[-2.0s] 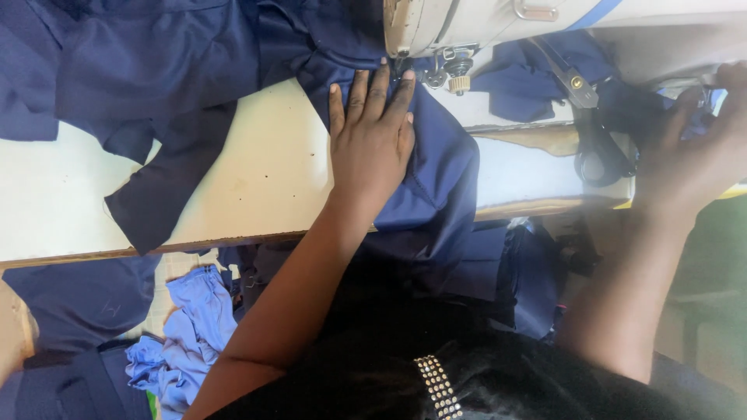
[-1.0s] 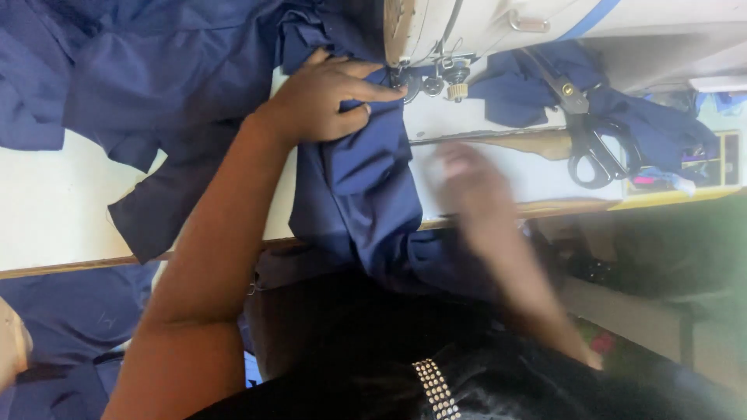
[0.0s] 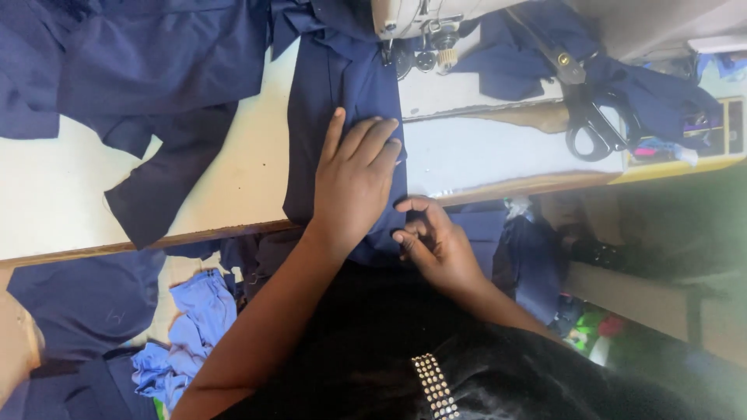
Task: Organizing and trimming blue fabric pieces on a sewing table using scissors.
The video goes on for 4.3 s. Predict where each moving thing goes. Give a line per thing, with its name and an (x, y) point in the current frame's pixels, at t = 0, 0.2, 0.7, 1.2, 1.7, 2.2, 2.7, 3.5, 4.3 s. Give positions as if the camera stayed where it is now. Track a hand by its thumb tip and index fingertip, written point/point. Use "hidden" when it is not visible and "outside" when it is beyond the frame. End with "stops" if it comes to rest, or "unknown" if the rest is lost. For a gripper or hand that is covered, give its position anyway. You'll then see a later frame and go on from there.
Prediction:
long navy fabric panel: (353, 99) (348, 100) (309, 80) (281, 96) (320, 99) (326, 117) (174, 131) stops
long navy fabric panel: hidden hidden hidden hidden hidden hidden hidden (431, 318) (226, 276)
left hand: (401, 150)/(395, 144) (403, 159)/(398, 146) (399, 137)/(397, 110) (378, 97)/(396, 70) (357, 55)/(387, 73) (348, 46)/(379, 64) (271, 152)/(270, 143) (382, 318)/(409, 320) (3, 255)/outside
right hand: (395, 237)/(400, 208) (395, 244)/(403, 207) (401, 220)/(403, 176) (410, 168)/(400, 132) (644, 66)/(728, 23) (648, 84)/(704, 44) (514, 201)/(509, 192) (511, 322)/(495, 324) (495, 213)/(484, 206)

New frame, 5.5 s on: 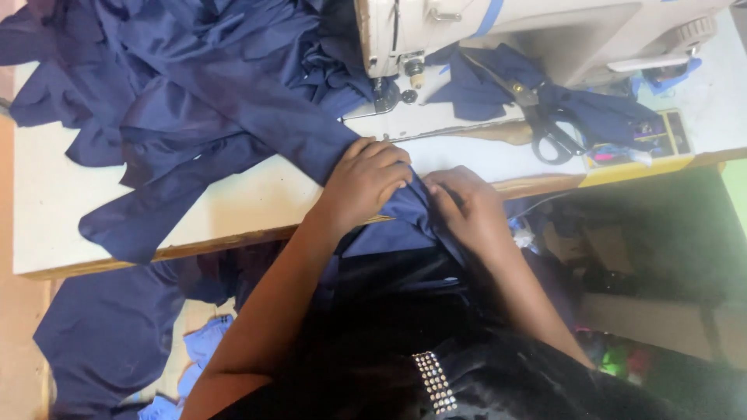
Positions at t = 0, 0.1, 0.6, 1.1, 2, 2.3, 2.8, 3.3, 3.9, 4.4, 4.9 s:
long navy fabric panel: (286, 123) (286, 119) (333, 239) (303, 179) (254, 171) (258, 165) stops
small navy fabric piece: (473, 93) (473, 93) (473, 93) (473, 93) (473, 93) (470, 97) (406, 183) (397, 210) (425, 248) (365, 219) (386, 190)
left hand: (408, 186)/(413, 175) (417, 189)/(419, 180) (260, 234)/(258, 233) (269, 137)/(262, 115) (375, 174)/(377, 158) (454, 117)/(440, 110) (403, 131)/(406, 147) (419, 201)/(413, 169) (427, 235)/(406, 241) (345, 198)/(338, 201) (366, 168)/(355, 170)
right hand: (428, 191)/(428, 182) (419, 208)/(421, 188) (530, 212)/(519, 207) (507, 175)/(507, 166) (524, 78)/(516, 89) (529, 114)/(526, 94) (532, 121)/(534, 89) (429, 194)/(428, 174) (436, 239)/(444, 236) (415, 242)/(417, 236) (431, 194)/(435, 194)

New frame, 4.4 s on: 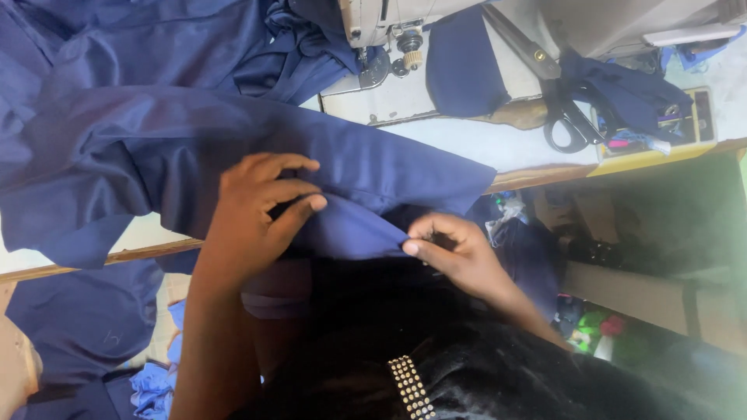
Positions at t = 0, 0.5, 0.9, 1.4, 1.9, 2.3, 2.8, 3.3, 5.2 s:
long navy fabric panel: (210, 152) (210, 152) (217, 163) (219, 160) (201, 147) (226, 138) (241, 141) stops
small navy fabric piece: (350, 230) (375, 191) (378, 156) (379, 153) (369, 135) (387, 127) (410, 127) (410, 123) (409, 114)
left hand: (326, 202)/(318, 203) (350, 162)/(337, 163) (353, 126)/(340, 127) (345, 133)/(341, 126) (348, 108)/(346, 105) (364, 96)/(347, 60) (391, 120)/(376, 83) (386, 114)/(377, 75) (380, 107)/(378, 74)
right hand: (408, 245)/(410, 238) (426, 189)/(431, 188) (433, 148)/(439, 148) (430, 142)/(436, 141) (432, 149)/(442, 152) (437, 138)/(446, 143) (506, 103)/(502, 81) (604, 69)/(654, 38) unknown

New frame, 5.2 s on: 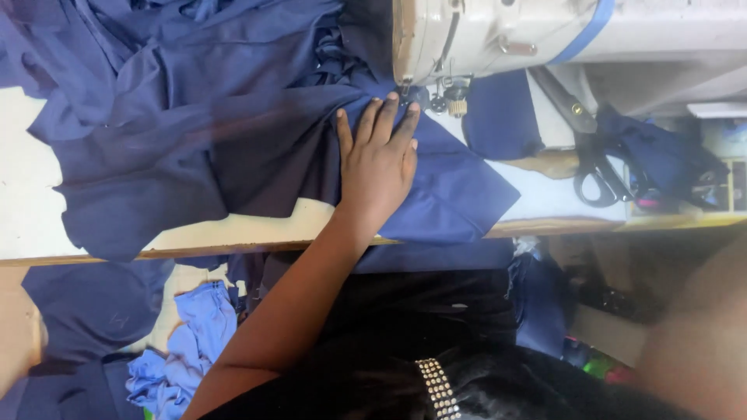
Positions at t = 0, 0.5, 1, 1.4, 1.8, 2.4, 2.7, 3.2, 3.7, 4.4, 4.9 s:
long navy fabric panel: (280, 157) (290, 149) (274, 153) (319, 166) (320, 164) (311, 129) (311, 124) (286, 104) (249, 106) (225, 104) (229, 123)
small navy fabric piece: (441, 152) (444, 157) (427, 144) (382, 151) (387, 153) (386, 122) (385, 121) (375, 95) (366, 78) hidden hidden
left hand: (413, 140)/(416, 109) (419, 146)/(420, 118) (406, 141)/(419, 104) (361, 122)/(408, 112) (362, 123)/(411, 112) (392, 160)/(399, 163) (405, 193)/(406, 177) (394, 153)/(408, 136) (381, 127)/(405, 111) (381, 103)/(389, 96) (380, 97)/(393, 94)

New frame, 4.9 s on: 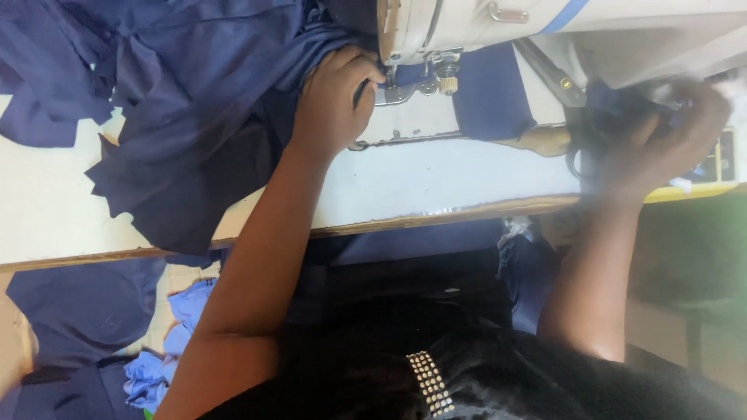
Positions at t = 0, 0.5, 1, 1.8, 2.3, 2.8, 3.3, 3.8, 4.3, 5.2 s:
long navy fabric panel: (210, 117) (176, 148) stops
long navy fabric panel: hidden (327, 279) (390, 351) (228, 240) (231, 256) (328, 167) (354, 205) (290, 221) (368, 396) (346, 182)
left hand: (366, 84)/(379, 80) (332, 222)/(337, 215) (374, 299)/(387, 273) (132, 258)/(174, 239) (232, 244)/(226, 178) outside (364, 145)/(367, 138) (410, 254)/(406, 239) (392, 238)/(402, 217) (425, 143)/(428, 137)
right hand: (656, 112)/(659, 94) (338, 280)/(333, 258) (405, 304)/(396, 297) (391, 368)/(357, 351) (347, 335)/(318, 228) (478, 253)/(457, 234) (386, 150)/(394, 138) (459, 183)/(460, 176) (489, 197)/(485, 193) (517, 120)/(506, 113)

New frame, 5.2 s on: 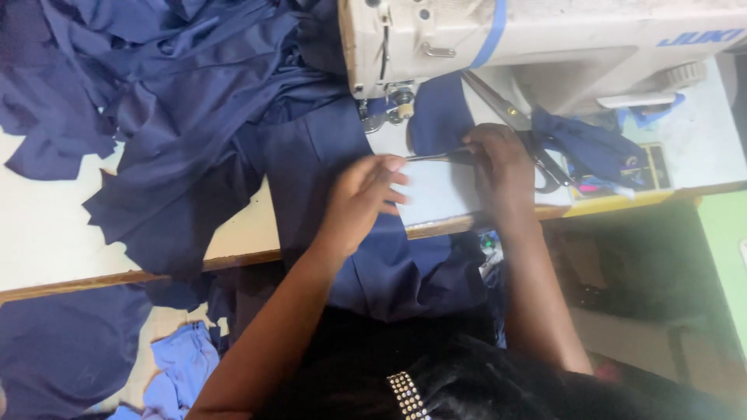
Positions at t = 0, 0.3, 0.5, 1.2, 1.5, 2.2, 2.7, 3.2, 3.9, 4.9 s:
black-handled tailor's scissors: (521, 124) (521, 124) (521, 124) (521, 124) (521, 124) (508, 170) (437, 235) (438, 246) (436, 248) (443, 245)
long navy fabric panel: (321, 175) (302, 206) stops
small navy fabric piece: (441, 117) (417, 228) (402, 241) (411, 271) (411, 247) (331, 191) (335, 194) (362, 193) (378, 207) (405, 225)
left hand: (396, 164)/(400, 160) (425, 164)/(435, 160) (382, 177)/(414, 154) (425, 248)/(463, 226) (415, 259)/(415, 253) (368, 207)/(347, 176) (375, 218)/(346, 167) (393, 232)/(358, 161) (403, 248)/(366, 156) (418, 260)/(409, 181)
right hand: (474, 143)/(463, 138) (450, 266)/(432, 274) (451, 287)/(438, 294) (416, 281)/(415, 272) (481, 175)/(489, 175) (500, 250)/(524, 236) (422, 318)/(456, 259) (424, 315)/(457, 299) (425, 324)/(458, 294) (427, 302)/(451, 310)

